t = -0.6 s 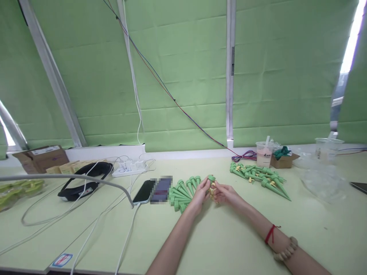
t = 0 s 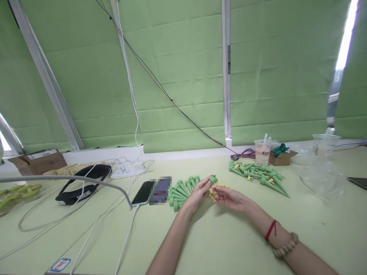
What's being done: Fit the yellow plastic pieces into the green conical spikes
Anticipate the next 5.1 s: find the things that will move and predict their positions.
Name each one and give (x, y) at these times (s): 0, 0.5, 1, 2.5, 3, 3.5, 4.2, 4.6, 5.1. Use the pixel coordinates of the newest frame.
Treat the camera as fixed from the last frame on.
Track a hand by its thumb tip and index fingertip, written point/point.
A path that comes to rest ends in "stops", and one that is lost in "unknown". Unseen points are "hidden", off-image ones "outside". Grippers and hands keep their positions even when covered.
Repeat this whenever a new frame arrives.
green conical spike: (211, 182) (210, 183) (216, 185) (212, 183) (208, 179) (210, 182) (212, 186) (217, 190) (213, 183)
left hand: (213, 182)/(215, 177) (212, 179)/(216, 183) (215, 180)/(222, 184) (215, 182)/(217, 179) (210, 176)/(213, 176) (210, 178)/(214, 179) (214, 182)/(216, 180) (220, 189)/(221, 181) (213, 182)/(215, 179)
right hand: (213, 186)/(212, 191) (213, 185)/(211, 194) (215, 192)/(215, 195) (215, 187)/(213, 192) (214, 180)/(211, 185) (212, 185)/(208, 193) (216, 187)/(218, 197) (217, 195)/(220, 198) (216, 187)/(218, 193)

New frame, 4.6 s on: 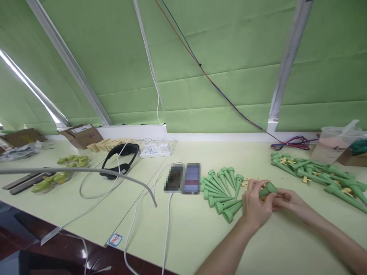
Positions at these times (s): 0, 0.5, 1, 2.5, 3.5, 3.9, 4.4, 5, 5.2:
green conical spike: (266, 191) (260, 182) (255, 184) (254, 178) (260, 182) (261, 184) (256, 181) (252, 186) (252, 185)
small yellow plastic piece: (268, 190) (269, 189) (264, 191) (262, 185) (263, 193) (264, 192) (263, 188) (259, 184) (261, 185)
left hand: (272, 192)/(271, 181) (262, 182)/(261, 176) (261, 185)/(258, 177) (259, 180)/(256, 173) (263, 182)/(263, 181) (264, 184)/(264, 182) (262, 182)/(257, 176) (261, 179)/(259, 180) (265, 181)/(260, 181)
right hand: (267, 198)/(266, 199) (267, 189)/(266, 194) (261, 196)/(257, 194) (263, 186)/(258, 192) (262, 188)/(261, 192) (263, 193)/(263, 197) (261, 191)/(264, 192) (263, 189)/(256, 185) (263, 189)/(259, 187)

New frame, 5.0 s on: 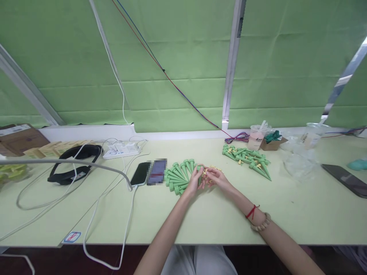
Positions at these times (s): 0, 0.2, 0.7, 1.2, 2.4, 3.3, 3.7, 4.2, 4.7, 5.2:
right hand: (206, 174)/(204, 172) (206, 174)/(206, 173) (205, 175)/(208, 175) (205, 176)/(206, 175) (207, 174)/(207, 174) (205, 175)/(204, 180) (205, 178)/(206, 178) (206, 171)/(204, 177) (203, 179)/(205, 181) (206, 172)/(201, 180)

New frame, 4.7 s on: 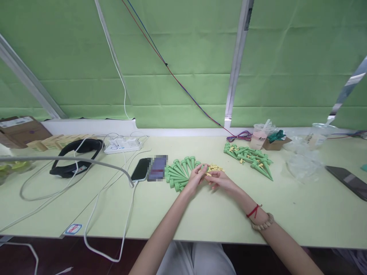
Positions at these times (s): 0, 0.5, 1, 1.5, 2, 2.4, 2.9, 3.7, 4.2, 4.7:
left hand: (208, 165)/(211, 166) (203, 162)/(208, 165) (208, 164)/(210, 166) (208, 163)/(209, 166) (200, 160)/(206, 165) (201, 161)/(205, 160) (203, 161)/(208, 162) (207, 163)/(208, 165) (204, 162)/(208, 162) (207, 167)/(211, 166)
right hand: (204, 176)/(206, 178) (206, 170)/(202, 178) (205, 175)/(210, 173) (211, 172)/(211, 175) (215, 168)/(210, 169) (206, 170)/(206, 172) (210, 171)/(207, 168) (208, 171)/(209, 172) (207, 168)/(206, 173) (206, 177)/(209, 179)

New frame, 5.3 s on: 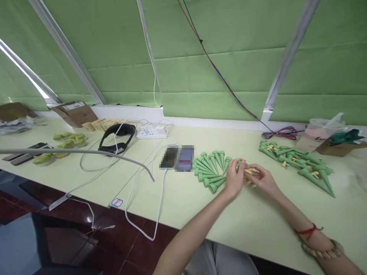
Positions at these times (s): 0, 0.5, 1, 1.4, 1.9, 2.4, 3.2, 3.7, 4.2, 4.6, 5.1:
green conical spike: (241, 167) (239, 165) (236, 167) (224, 165) (236, 164) (238, 164) (232, 186) (227, 179) hidden hidden hidden
small yellow plastic piece: (248, 171) (247, 168) (249, 170) (257, 162) (250, 168) (248, 168) hidden hidden hidden hidden hidden
left hand: (243, 161)/(247, 162) (244, 160)/(246, 161) (239, 158)/(240, 162) (222, 150)/(227, 154) (235, 156)/(234, 154) (235, 156)/(231, 157) (227, 157)/(229, 153) (228, 156)/(230, 154) (238, 166)/(245, 167) (247, 177)/(253, 181) (243, 174)/(249, 178)
right hand: (245, 173)/(246, 170) (247, 169)/(250, 166) (247, 170)/(250, 175) (254, 163)/(254, 160) (246, 167)/(245, 167) (246, 168)/(242, 167) (239, 177)/(243, 185) (231, 180)/(228, 177) (268, 163)/(279, 154) (269, 167)/(286, 160) (270, 166)/(288, 159)

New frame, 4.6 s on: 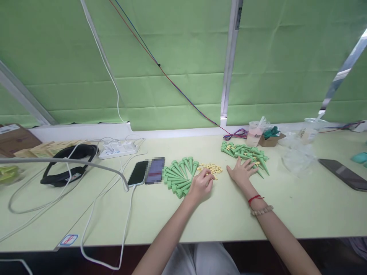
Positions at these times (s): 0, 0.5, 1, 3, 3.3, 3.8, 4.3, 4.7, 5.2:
green conical spike: hidden hidden hidden (196, 170) (200, 169) (203, 173) (204, 175) (200, 168) (200, 168)
left hand: (209, 179)/(215, 181) (207, 177)/(212, 179) (202, 174)/(205, 171) (191, 158)/(199, 170) (197, 160)/(200, 173) (204, 161)/(207, 171) (203, 161)/(206, 171) (204, 164)/(205, 167) (206, 162)/(205, 166)
right hand: (229, 166)/(241, 158) (230, 166)/(241, 156) (232, 166)/(239, 157) (205, 161)/(201, 161) (204, 162)/(210, 174) (204, 166)/(210, 177) (206, 166)/(210, 179) stops

